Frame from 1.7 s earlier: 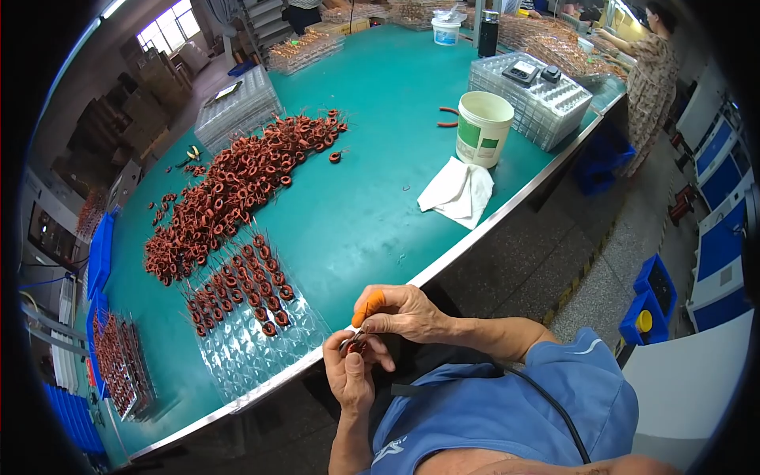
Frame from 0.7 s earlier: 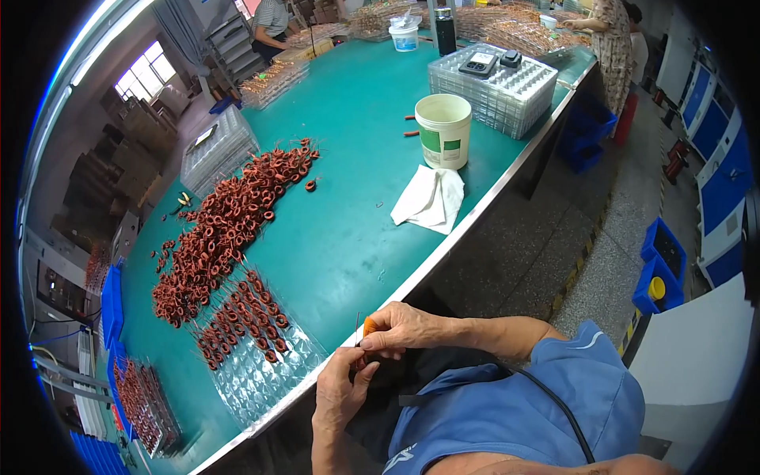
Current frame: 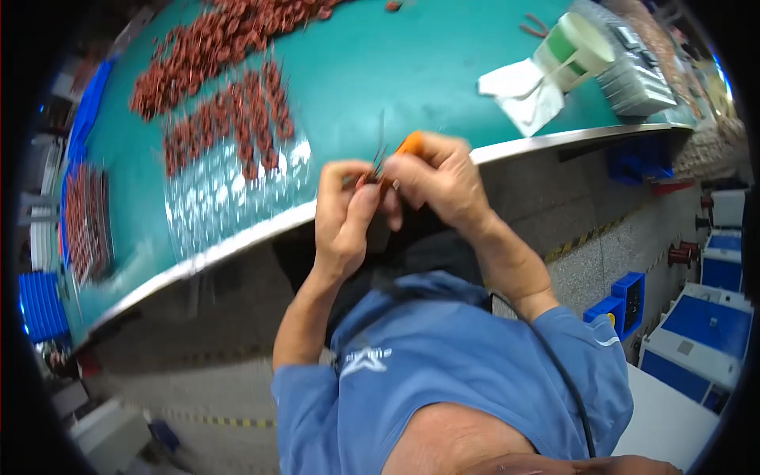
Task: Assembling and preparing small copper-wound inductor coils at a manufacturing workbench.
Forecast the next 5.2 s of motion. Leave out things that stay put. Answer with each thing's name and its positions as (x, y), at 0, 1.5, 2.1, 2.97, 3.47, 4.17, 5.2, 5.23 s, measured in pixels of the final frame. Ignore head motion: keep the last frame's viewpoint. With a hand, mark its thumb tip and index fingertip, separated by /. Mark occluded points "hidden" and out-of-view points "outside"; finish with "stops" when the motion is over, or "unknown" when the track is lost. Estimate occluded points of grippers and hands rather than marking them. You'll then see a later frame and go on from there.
copper-wound ring coil: (369, 182) (278, 164) (287, 162) stops
copper-wound ring coil: (393, 6) (393, 6) (389, 18) (315, 177) (318, 180) (323, 185) (312, 211) (313, 208)
left hand: (368, 191)/(366, 167) (264, 243)/(243, 226) (329, 219)/(313, 194) (293, 193)/(290, 159) (299, 188)/(321, 181) (333, 189)/(323, 163) (320, 201)/(303, 183) (323, 202)/(305, 184)
right hand: (388, 166)/(389, 177) (293, 139)/(290, 130) (385, 29)/(390, 15) (313, 144)/(318, 152) (332, 217)/(312, 188) (357, 152)/(343, 136) (333, 196)/(338, 194) (338, 183)/(343, 182)

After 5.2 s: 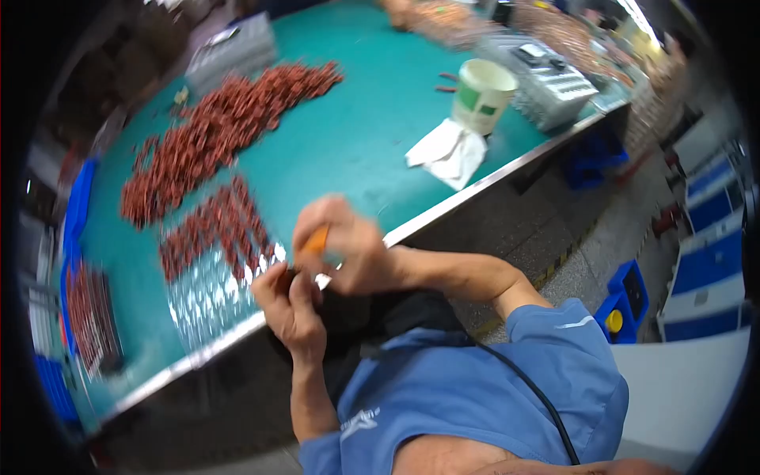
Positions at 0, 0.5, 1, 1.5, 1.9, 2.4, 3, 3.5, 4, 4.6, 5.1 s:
copper-wound ring coil: (291, 279) (287, 278) (297, 271) (298, 267) (285, 289) (295, 284) (299, 278) (323, 264) (329, 281) (314, 265) (318, 273)
left hand: (300, 275)/(284, 261) (306, 267)/(293, 255) (314, 268)/(306, 241) (311, 265)/(303, 248) (291, 286)/(286, 267) (283, 285)/(303, 276) (308, 283)/(306, 262) (331, 280)/(326, 254) (344, 293)/(336, 268) (319, 271)/(318, 254) (323, 275)/(320, 263)
right hand: (308, 257)/(312, 256) (307, 241)/(311, 241) (329, 254)/(323, 263) (325, 248)/(325, 247) (312, 252)/(304, 230) (315, 273)/(311, 273) (335, 242)/(329, 249) (337, 245)/(338, 263) (338, 251)/(345, 265) (333, 246)/(330, 243) (329, 262)/(324, 233)

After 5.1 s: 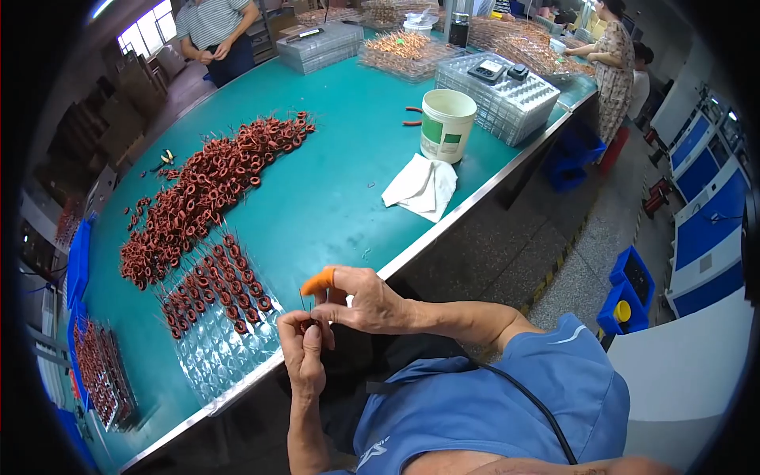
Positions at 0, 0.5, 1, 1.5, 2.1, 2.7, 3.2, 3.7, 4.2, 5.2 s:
copper-wound ring coil: (308, 325) (310, 340) (301, 330) (266, 310) (272, 319) stops
copper-wound ring coil: hidden hidden hidden hidden hidden (271, 127) (272, 169) (277, 241) (301, 358) (284, 341)
left hand: (315, 327)/(310, 316) (312, 340)/(310, 329) (311, 331)/(300, 313) (264, 369)/(238, 361) (266, 348)/(259, 337) (266, 355)/(263, 342) (254, 352)/(251, 330) (273, 364)/(284, 342) (296, 364)/(306, 342) (272, 338)/(276, 329)
right hand: (317, 315)/(308, 289) (318, 330)/(305, 306) (308, 312)/(302, 285) (266, 304)/(256, 296) (284, 152)/(281, 135) (270, 131)/(275, 118) (265, 324)/(235, 312) (315, 373)/(276, 361) (306, 341)/(290, 324) (303, 332)/(300, 318)

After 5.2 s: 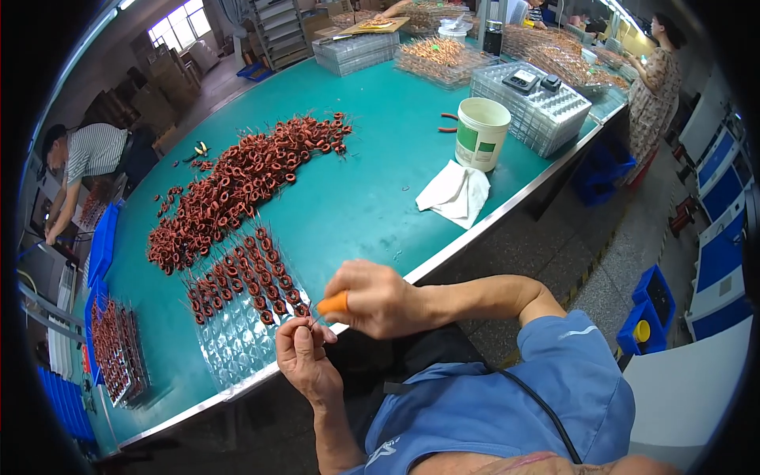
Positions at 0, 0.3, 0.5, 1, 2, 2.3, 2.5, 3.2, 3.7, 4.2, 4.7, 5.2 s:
copper-wound ring coil: (311, 332) (316, 321) (318, 331) (307, 336) (312, 314) (313, 319) (311, 321) (333, 337) (349, 335) (345, 325) (367, 333) (355, 346)
left hand: (299, 329)/(304, 320) (303, 317)/(313, 309) (318, 326)/(328, 317) (308, 325)/(313, 319) (317, 308)/(310, 294) (323, 314)/(309, 301) (315, 320)/(316, 309) (335, 339)/(332, 324) (351, 336)/(343, 323) (350, 323)/(340, 308) (379, 353)/(368, 330) (365, 361)/(355, 349)
right hand: (332, 324)/(330, 310) (330, 311)/(326, 299) (337, 310)/(328, 304) (335, 294)/(332, 302) (336, 285)/(328, 293) (334, 278)/(329, 294) (327, 288)/(322, 286) (330, 307)/(335, 316) (351, 307)/(348, 303) (353, 309)/(359, 317) (366, 319)/(376, 325) (357, 333)/(367, 337)

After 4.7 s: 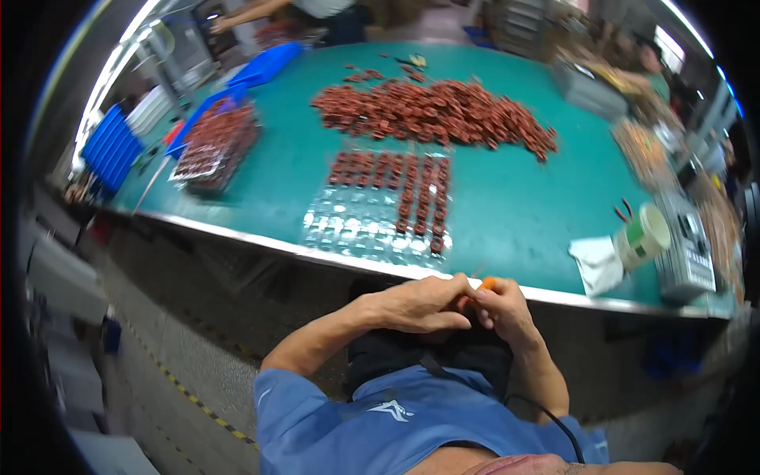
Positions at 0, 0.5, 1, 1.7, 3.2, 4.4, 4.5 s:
copper-wound ring coil: (463, 303) (436, 306) (444, 298) (455, 287) (447, 251) (457, 254) (459, 253)
left hand: (461, 325)/(466, 301) (441, 322)/(444, 307) (427, 302)/(432, 295) (453, 305)/(446, 288) (456, 265)/(453, 246) (469, 263)/(465, 247) (469, 260)/(466, 246)
right hand: (473, 291)/(472, 303) (457, 296)/(459, 306) (448, 287)/(447, 295) (463, 272)/(463, 284) (465, 236)/(471, 240) (490, 241)/(488, 247) (493, 238)/(490, 245)

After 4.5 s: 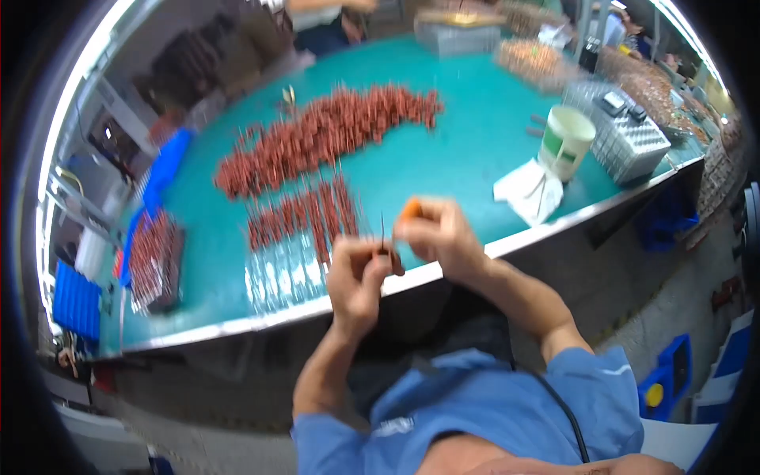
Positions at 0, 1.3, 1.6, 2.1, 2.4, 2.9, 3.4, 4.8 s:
copper-wound ring coil: (385, 255) (375, 250) (384, 273) (338, 254) (332, 259) (342, 269) stops
left hand: (386, 262)/(378, 250) (369, 248)/(380, 238) (385, 269)/(377, 248) (300, 276)/(295, 268) (300, 285)/(299, 276) (297, 286)/(297, 278) (296, 285)/(297, 279) (311, 270)/(311, 254)
right hand: (398, 231)/(402, 238) (406, 224)/(401, 209) (384, 253)/(380, 241) (333, 241)/(329, 234) (331, 261)/(327, 244) (405, 149)/(407, 132) (407, 132)/(411, 125) (359, 165)/(357, 174)

